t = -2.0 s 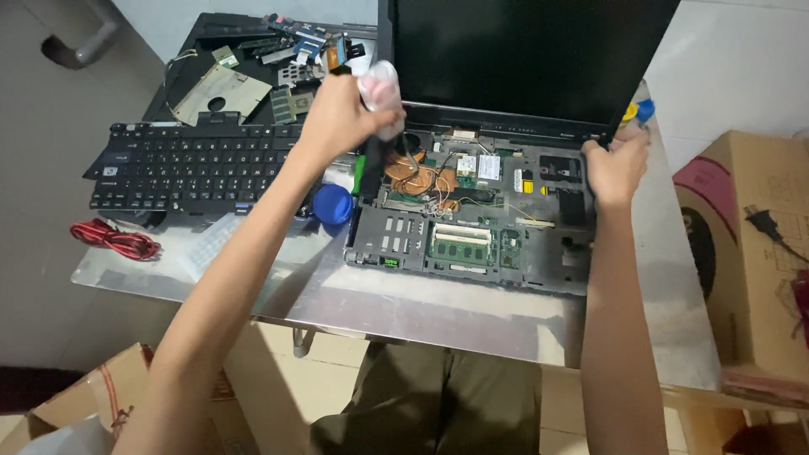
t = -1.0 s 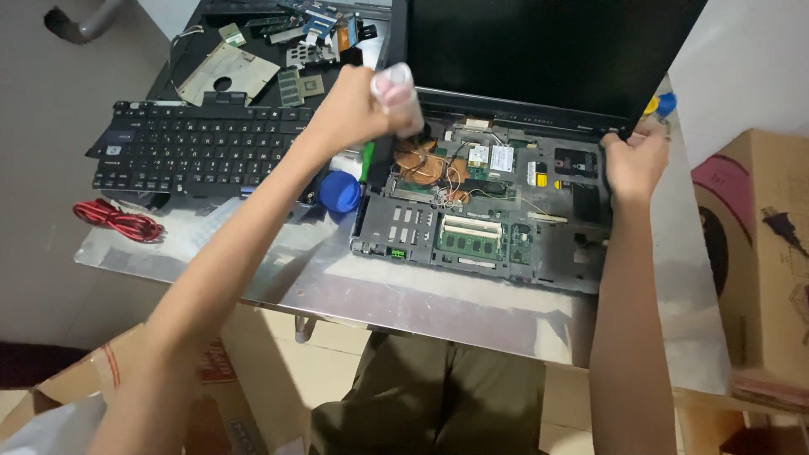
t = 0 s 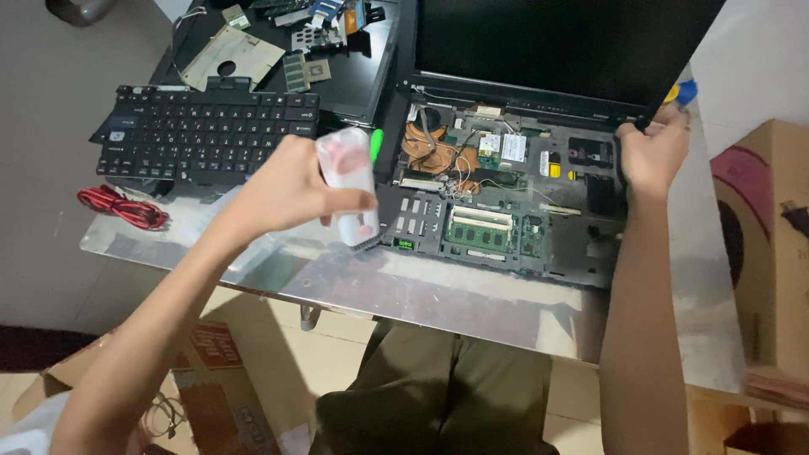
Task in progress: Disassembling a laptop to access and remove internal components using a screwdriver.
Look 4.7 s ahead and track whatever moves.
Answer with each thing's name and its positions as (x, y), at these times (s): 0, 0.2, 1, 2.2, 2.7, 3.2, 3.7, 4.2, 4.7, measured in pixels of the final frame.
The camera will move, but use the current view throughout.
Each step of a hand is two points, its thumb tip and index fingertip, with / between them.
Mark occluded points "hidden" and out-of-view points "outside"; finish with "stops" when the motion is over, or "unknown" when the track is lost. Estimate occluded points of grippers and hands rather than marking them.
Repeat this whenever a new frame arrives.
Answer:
white and grey cleaning brush: (350, 185) (345, 169) (401, 181) (377, 244) (499, 314) (341, 232) (580, 253) (508, 213) (549, 205)
left hand: (365, 201)/(360, 200) (372, 183)/(346, 195) (424, 201)/(386, 209) (412, 257)/(406, 228) (518, 301)/(506, 284) (394, 233)/(380, 220) (602, 269)/(573, 250) (538, 230)/(509, 220) (556, 212)/(545, 186)

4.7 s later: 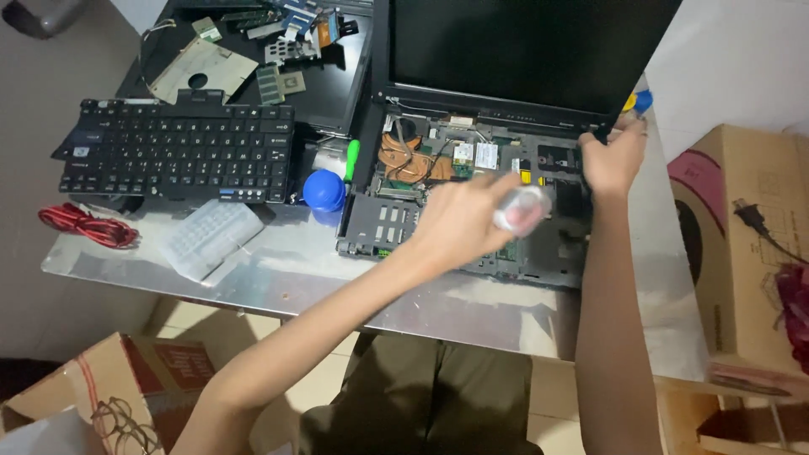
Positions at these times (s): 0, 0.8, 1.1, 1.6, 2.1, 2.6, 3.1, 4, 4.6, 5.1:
white and grey cleaning brush: (522, 210) (417, 111) (406, 133) (294, 264) (308, 254) (308, 254) (308, 254) (313, 238) stops
green-handled screwdriver: (350, 172) (350, 172) (350, 172) (350, 172) (350, 172) (336, 179) (350, 177) (382, 123) (477, 79) (461, 57)
blue rubber air blower: (324, 191) (324, 191) (324, 191) (324, 191) (318, 178) (310, 158) (326, 155) stops
left hand: (529, 216)/(517, 191) (438, 121)/(416, 118) (426, 147)/(401, 148) (287, 293)/(304, 248) (259, 274)/(290, 243) (234, 204)/(233, 154) (206, 165)/(176, 127) (311, 273)/(304, 235) (480, 95)/(469, 66) (478, 65)/(467, 77)
right hand: (588, 140)/(615, 123) (586, 133)/(618, 119) (587, 132)/(633, 114) (396, 168)/(385, 158) (322, 202)/(324, 163) (324, 169)/(339, 161) (357, 153)/(363, 137) (378, 114)/(397, 86) (470, 87)/(461, 73) (466, 132)/(460, 117)

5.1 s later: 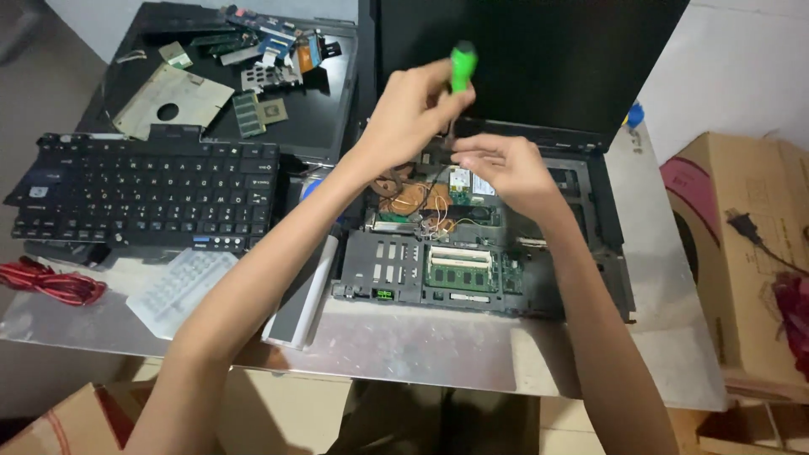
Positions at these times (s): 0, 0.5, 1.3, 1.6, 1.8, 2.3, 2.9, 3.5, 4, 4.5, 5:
green-handled screwdriver: (458, 91) (449, 99) (469, 110) (476, 113) (476, 113) (469, 112) (470, 113) (464, 116) (426, 61) (423, 52) (452, 59)
left hand: (475, 97)/(464, 109) (461, 93)/(450, 107) (479, 114)/(467, 109) (482, 124)/(477, 112) (487, 124)/(474, 109) (471, 122)/(458, 119) (474, 120)/(468, 120) (476, 130)/(463, 127) (441, 60)/(442, 58) (439, 47)/(441, 45) (477, 60)/(479, 62)
right hand: (462, 162)/(454, 145) (455, 158)/(452, 151) (480, 129)/(479, 92) (464, 66)/(489, 70) (467, 73)/(488, 70) (474, 69)/(470, 54) (483, 72)/(475, 57) (477, 79)/(477, 56) (485, 126)/(462, 148) (517, 98)/(508, 138) (633, 191)/(646, 201)

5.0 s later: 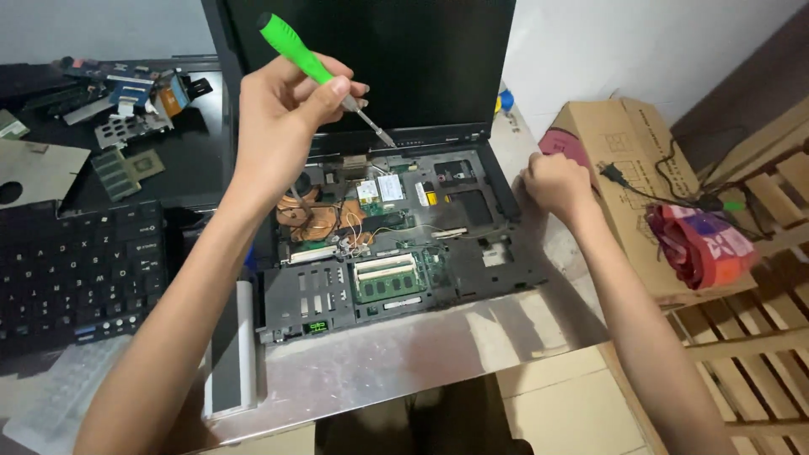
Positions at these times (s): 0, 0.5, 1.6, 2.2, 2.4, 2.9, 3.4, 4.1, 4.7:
green-handled screwdriver: (325, 80) (332, 98) (345, 112) (349, 118) (350, 120) (362, 132) (369, 140) (372, 142) (374, 146)
left hand: (346, 79)/(350, 80) (352, 99)/(349, 96) (365, 117)/(361, 117) (370, 122)/(365, 124) (371, 123)/(365, 126) (378, 140)/(377, 135) (383, 147)/(379, 149) (386, 150)/(381, 151) (401, 162)/(382, 141)
right hand: (526, 166)/(538, 171) (488, 98)/(502, 134) (518, 172)/(516, 179) (526, 180)/(534, 184) (533, 164)/(535, 168) (380, 161)/(378, 146) (366, 190)/(373, 181) (372, 190)/(371, 175) (365, 110)/(377, 104)

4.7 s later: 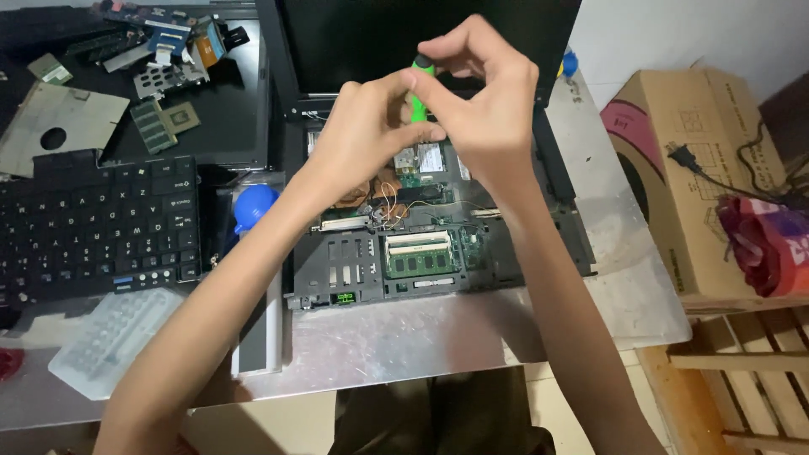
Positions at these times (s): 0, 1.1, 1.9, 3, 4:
green-handled screwdriver: (417, 110) (421, 116) (425, 108) (364, 26) (358, 13)
left hand: (444, 130)/(425, 105) (440, 135)/(427, 111) (436, 128)/(427, 115) (369, 18)/(369, 8) (367, 11)/outside
right hand: (410, 67)/(425, 59) (407, 78)/(413, 51) (401, 86)/(428, 52) (449, 86)/(437, 122) (593, 154)/(594, 173)

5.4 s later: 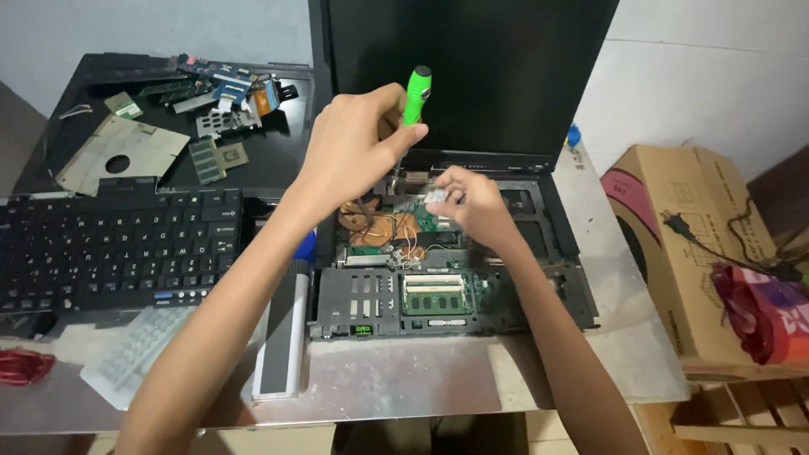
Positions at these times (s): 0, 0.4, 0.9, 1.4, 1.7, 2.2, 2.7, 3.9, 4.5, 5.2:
white and grey cleaning brush: (281, 332) (281, 332) (281, 332) (281, 332) (281, 332) (281, 332) (281, 332) (281, 332) (286, 355) (442, 198)
green-handled screwdriver: (410, 125) (405, 97) (410, 100) (433, 122) (427, 116) (425, 106) (429, 109) (397, 125) (391, 240) (391, 240)
small wireless card with white label: (435, 197) (444, 179) (444, 173) (446, 169) (447, 175) (447, 171) (444, 174) (444, 181) (463, 178) hidden
left hand: (422, 131)/(406, 134) (418, 94)/(405, 103) (418, 96)/(414, 97) (444, 122)/(439, 118) (438, 114)/(434, 106) (435, 104)/(431, 99) (438, 110)/(435, 107) (398, 140)/(387, 128) (296, 300)/(266, 301) (407, 214)/(400, 162)
right hand: (427, 211)/(432, 195) (446, 172)/(433, 179) (436, 188)/(435, 171) (453, 163)/(435, 165) (456, 163)/(430, 169) (459, 165)/(439, 146) (454, 166)/(435, 150) (449, 166)/(429, 156) (469, 155)/(440, 152) (449, 177)/(431, 160)

